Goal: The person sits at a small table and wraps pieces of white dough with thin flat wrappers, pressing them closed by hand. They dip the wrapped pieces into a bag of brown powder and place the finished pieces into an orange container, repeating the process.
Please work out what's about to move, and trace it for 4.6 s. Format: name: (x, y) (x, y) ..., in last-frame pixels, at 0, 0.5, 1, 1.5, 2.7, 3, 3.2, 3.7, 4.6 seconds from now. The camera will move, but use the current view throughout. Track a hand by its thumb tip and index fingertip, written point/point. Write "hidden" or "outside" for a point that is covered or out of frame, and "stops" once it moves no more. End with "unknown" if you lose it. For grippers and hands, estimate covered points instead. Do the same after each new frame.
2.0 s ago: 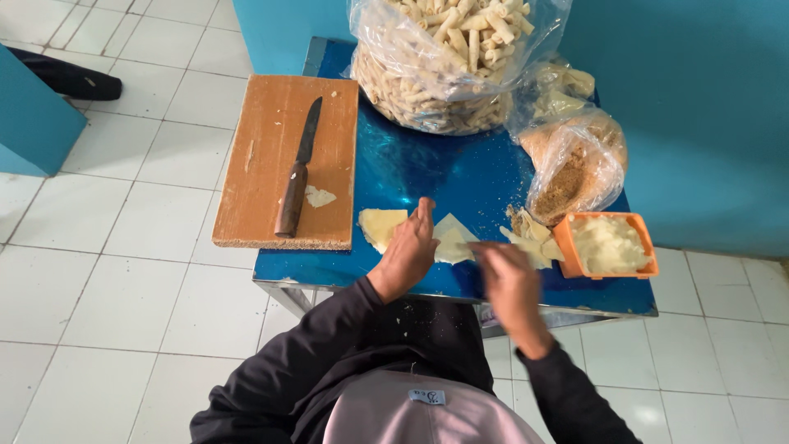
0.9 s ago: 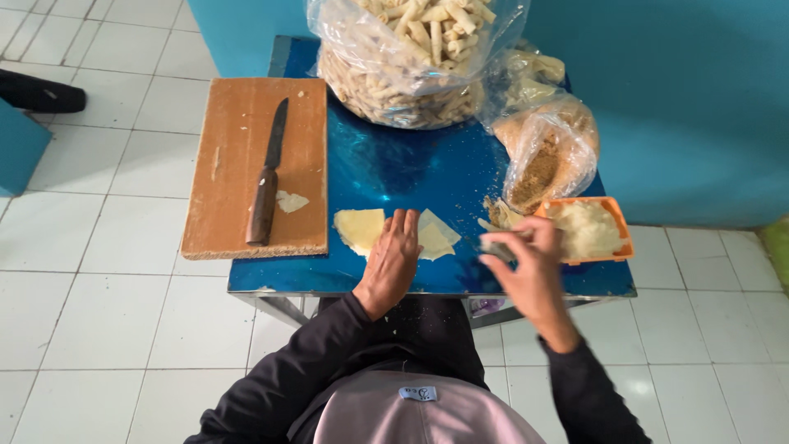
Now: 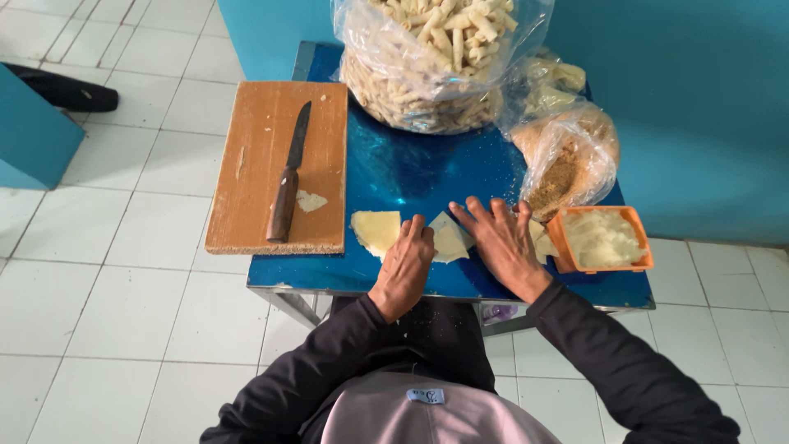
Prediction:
orange plastic container: (600, 239) (606, 242) (608, 244) (578, 228) stops
left hand: (424, 252)/(425, 243) (426, 254)/(423, 247) (423, 250)/(426, 236) (425, 246)/(425, 229) (428, 248)/(421, 213) (425, 253)/(424, 222) (415, 254)/(421, 229) (407, 255)/(420, 228) (413, 255)/(419, 221)
right hand: (484, 228)/(451, 204) (551, 250)/(516, 218) (597, 315)/(586, 269) (590, 280)/(592, 282) (448, 285)/(434, 263) (543, 232)/(529, 213) (576, 182)/(562, 180) (555, 183)/(560, 191) (481, 284)/(455, 253)

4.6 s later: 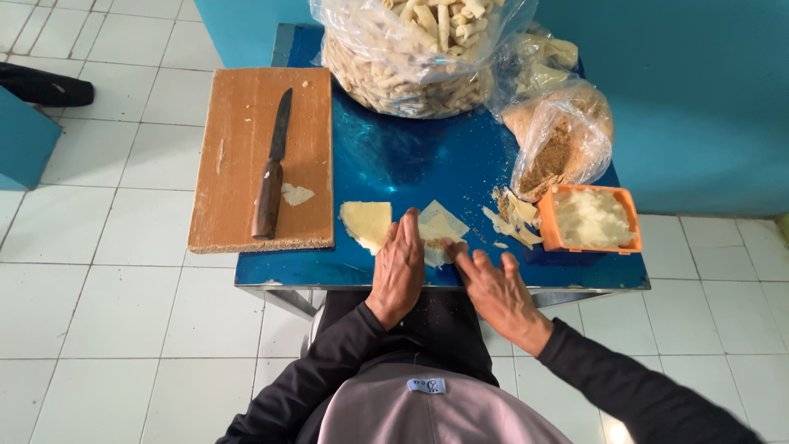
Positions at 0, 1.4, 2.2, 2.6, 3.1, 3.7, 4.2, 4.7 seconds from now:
left hand: (409, 248)/(414, 212) (419, 231)/(421, 211) (423, 268)/(433, 239) (424, 238)/(433, 234) (426, 257)/(432, 239) (427, 227)/(429, 227) (423, 233)/(426, 234) (422, 231)/(428, 227)
right hand: (480, 274)/(453, 243) (455, 243)/(457, 228) (456, 257)/(452, 242) (448, 242)/(450, 237) (442, 246)/(443, 240) (440, 246)/(444, 238) (442, 234)/(445, 230) (441, 230)/(440, 224)

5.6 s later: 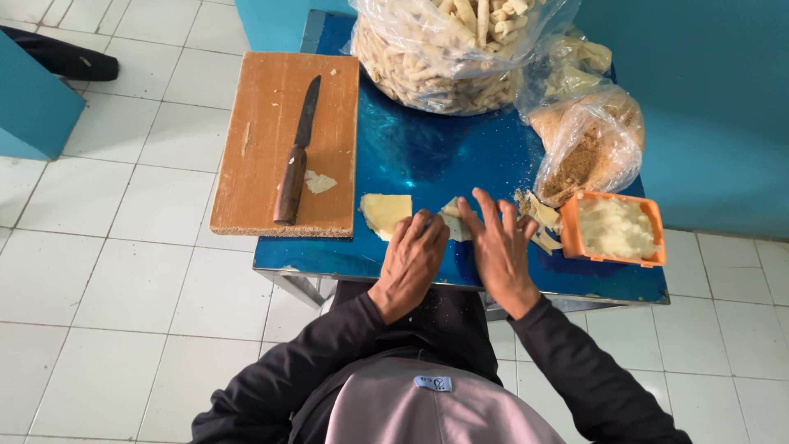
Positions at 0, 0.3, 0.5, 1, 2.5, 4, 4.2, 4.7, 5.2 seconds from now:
left hand: (432, 249)/(441, 228) (426, 253)/(438, 232) (427, 252)/(437, 232) (471, 214)/(469, 195) outside (436, 232)/(445, 207) (436, 234)/(446, 208) (462, 223)/(460, 204) (460, 244)/(460, 221)
right hand: (484, 229)/(460, 202) (473, 210)/(459, 177) (456, 208)/(455, 174) (462, 221)/(476, 182) (595, 155)/(592, 162) (510, 246)/(480, 222) (501, 240)/(496, 224) (486, 221)/(486, 218) (481, 227)/(482, 223)

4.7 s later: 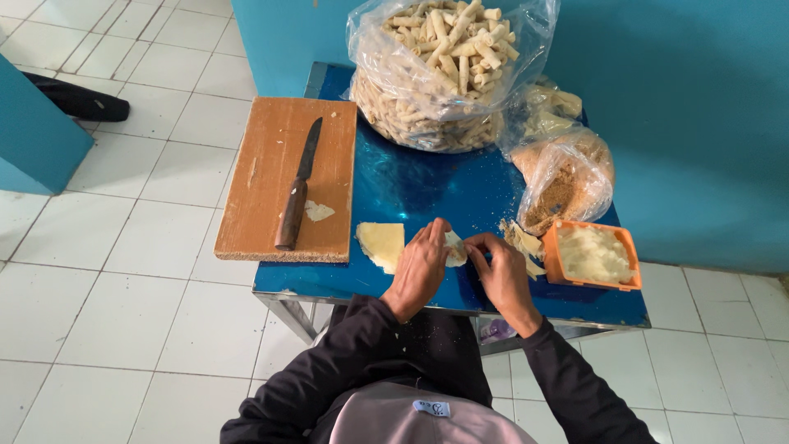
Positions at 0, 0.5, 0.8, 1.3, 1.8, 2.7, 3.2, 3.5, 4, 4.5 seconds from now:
stack of pale yellow wrappers: (381, 243) (381, 243) (381, 243) (381, 243) (381, 243) (381, 243) (385, 242) (396, 251) (489, 230) (411, 228)
thin pale wrapper: (454, 250) (453, 246) (454, 242) (454, 245) (454, 243) (446, 225) (464, 106) hidden hidden hidden
left hand: (448, 248)/(445, 231) (447, 268)/(447, 247) (435, 247)/(447, 234) (431, 248)/(440, 248) (432, 246)/(439, 244) (380, 226)/(382, 213) (388, 231)/(377, 215) (401, 238)/(397, 219) (427, 234)/(422, 213) (398, 227)/(427, 213)
right hand: (470, 246)/(470, 243) (466, 252)/(467, 249) (462, 236)/(464, 237) (457, 254)/(458, 247) (457, 246)/(458, 239) (480, 233)/(444, 209) (474, 113)/(480, 73) (409, 218)/(413, 162) (487, 233)/(501, 185) (418, 237)/(425, 225)

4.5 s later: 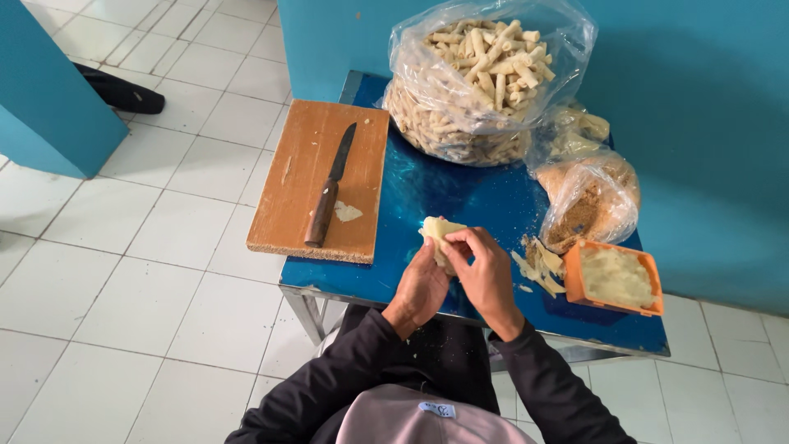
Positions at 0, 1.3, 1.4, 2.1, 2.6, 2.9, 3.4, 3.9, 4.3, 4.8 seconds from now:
stack of pale yellow wrappers: (441, 239) (437, 251) (435, 251) (438, 252) (426, 253) (429, 248) (424, 252) (423, 252) (429, 243) (424, 254)
thin pale wrapper: hidden (451, 247) (449, 250) (464, 253) (462, 224) (461, 223) (461, 223) hidden hidden hidden
thin pale wrapper: hidden hidden hidden hidden hidden hidden (477, 233) (466, 230) stops
left hand: (424, 237)/(452, 226) (437, 247)/(447, 229) (441, 249)/(449, 230) (434, 252)/(443, 230) (407, 240)/(433, 226) (408, 242)/(436, 225) (419, 248)/(430, 229) (396, 242)/(417, 222) (408, 238)/(429, 227) (431, 254)/(430, 229)
right hand: (443, 248)/(451, 237) (458, 245)/(454, 247) (457, 248)/(450, 247) (485, 243)/(471, 234) (477, 233)/(464, 222) (435, 263)/(441, 247) (491, 226)/(488, 221) (475, 246)/(467, 237) (429, 264)/(436, 248) (443, 255)/(439, 254)

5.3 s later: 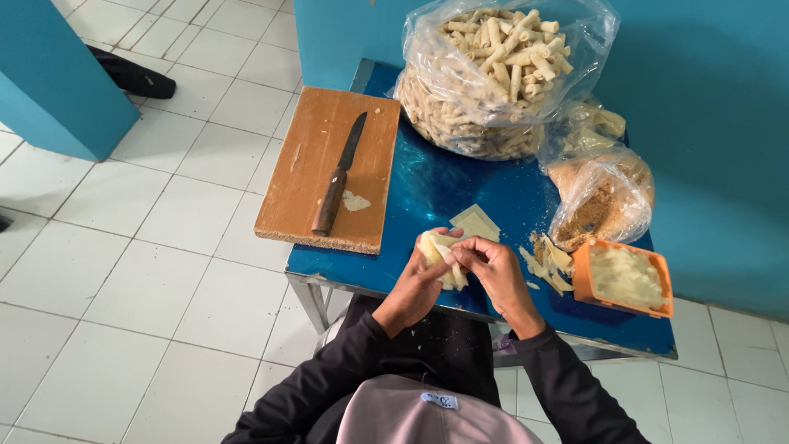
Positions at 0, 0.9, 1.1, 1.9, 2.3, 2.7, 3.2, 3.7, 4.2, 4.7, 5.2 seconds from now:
stack of pale yellow wrappers: (440, 258) (430, 264) (428, 259) (432, 248) (430, 256) (420, 256) (427, 254) (436, 260) (435, 260) (435, 262) (423, 264)
thin pale wrapper: (450, 253) (507, 245) (511, 207) (473, 224) (473, 224) (473, 224) hidden hidden hidden hidden hidden
thin pale wrapper: hidden hidden hidden hidden (447, 257) (469, 243) (475, 239) (470, 228) (470, 228) (470, 228) hidden
thin pale wrapper: hidden hidden hidden hidden hidden hidden hidden (442, 255) (446, 256) (456, 255) (471, 252)
left hand: (445, 255)/(444, 228) (421, 259)/(436, 234) (417, 252)/(433, 232) (399, 231)/(428, 214) (424, 246)/(435, 223) (400, 241)/(420, 224) (394, 235)/(427, 221) (412, 241)/(440, 222) (441, 257)/(446, 226) (437, 253)/(448, 230) (416, 252)/(427, 228)
right hand: (456, 251)/(451, 253) (512, 223)/(509, 225) (515, 204)/(514, 203) (446, 265)/(452, 248) (451, 253)/(448, 251) (486, 238)/(486, 232) (475, 264)/(470, 252) (446, 262)/(449, 256) (458, 256)/(451, 254) (468, 257)/(462, 257) (488, 259)/(485, 251)

